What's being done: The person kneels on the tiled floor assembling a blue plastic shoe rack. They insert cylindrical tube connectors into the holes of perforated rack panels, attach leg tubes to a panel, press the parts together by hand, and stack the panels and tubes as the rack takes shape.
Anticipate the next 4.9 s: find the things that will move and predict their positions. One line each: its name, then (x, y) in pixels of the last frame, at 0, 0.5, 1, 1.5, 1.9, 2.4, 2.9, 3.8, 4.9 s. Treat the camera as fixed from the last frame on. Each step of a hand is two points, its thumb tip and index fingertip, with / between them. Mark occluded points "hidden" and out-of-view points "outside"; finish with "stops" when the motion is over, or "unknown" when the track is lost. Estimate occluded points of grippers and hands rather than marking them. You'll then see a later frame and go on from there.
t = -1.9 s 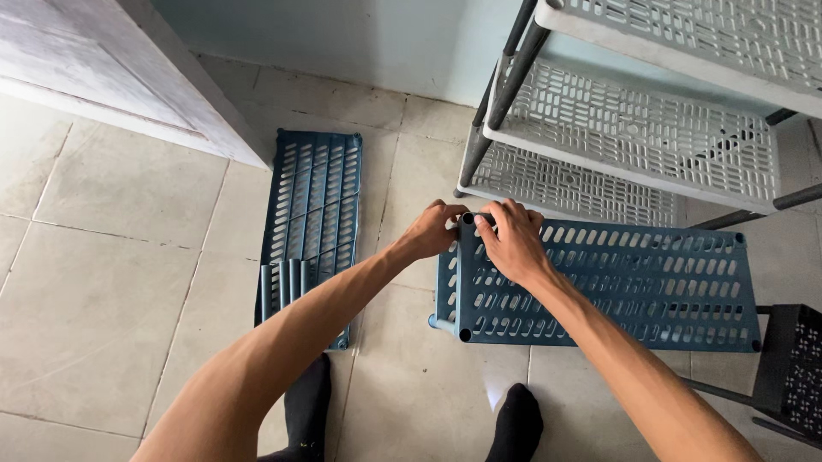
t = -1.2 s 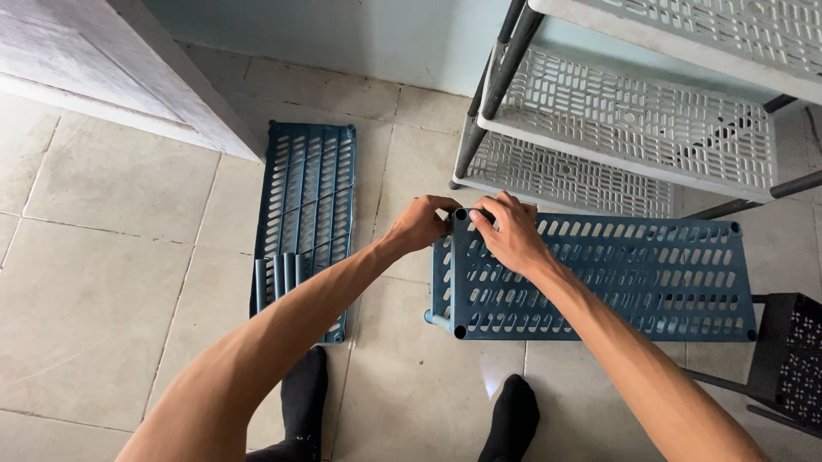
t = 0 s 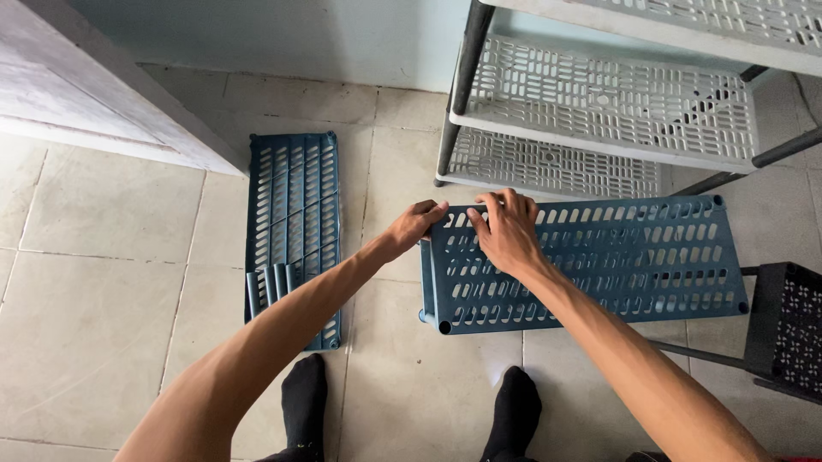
blue plastic shoe rack with legs: (584, 263) (586, 263) (586, 261) (589, 264) (588, 276) (595, 293) (600, 279) (537, 272) (524, 263)
left hand: (444, 201)/(445, 221) (445, 202)/(441, 217) (442, 199)/(440, 219) (450, 203)/(436, 192) (447, 262)/(433, 211) (478, 341)/(487, 282) (474, 328)/(519, 305) (401, 295)/(452, 270) (459, 304)/(515, 284)
right hand: (471, 214)/(479, 200) (470, 216)/(478, 200) (472, 219)/(479, 196) (476, 218)/(486, 191) (500, 260)/(504, 215) (549, 349)/(559, 297) (554, 358)/(556, 307) (532, 327)/(530, 294) (564, 345)/(585, 301)

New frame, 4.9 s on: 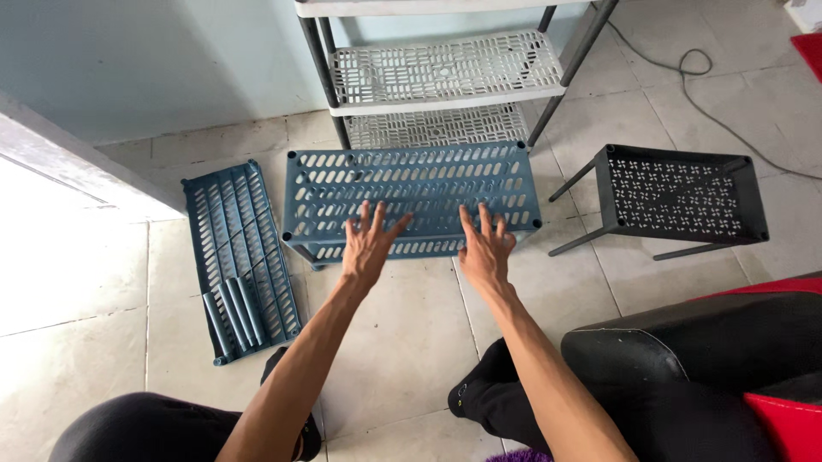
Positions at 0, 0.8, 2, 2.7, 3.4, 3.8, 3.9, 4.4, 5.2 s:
blue plastic shoe rack with legs: (411, 195) (386, 193) (397, 189) (415, 182) (430, 170) stops
left hand: (374, 245)/(408, 212) (449, 238)/(480, 207) (370, 236)/(375, 200) (355, 230)/(352, 203) (362, 225)/(368, 199) (290, 234)/(294, 217) (251, 251)/(250, 234) (179, 293)/(172, 278) (177, 307)/(174, 293)
right hand: (465, 250)/(464, 208) (521, 212)/(509, 215) (416, 236)/(419, 198) (416, 226)/(412, 209) (416, 222)/(413, 201) (340, 235)/(334, 223) (308, 248)/(302, 236) (218, 291)/(206, 274) (237, 312)/(238, 279)

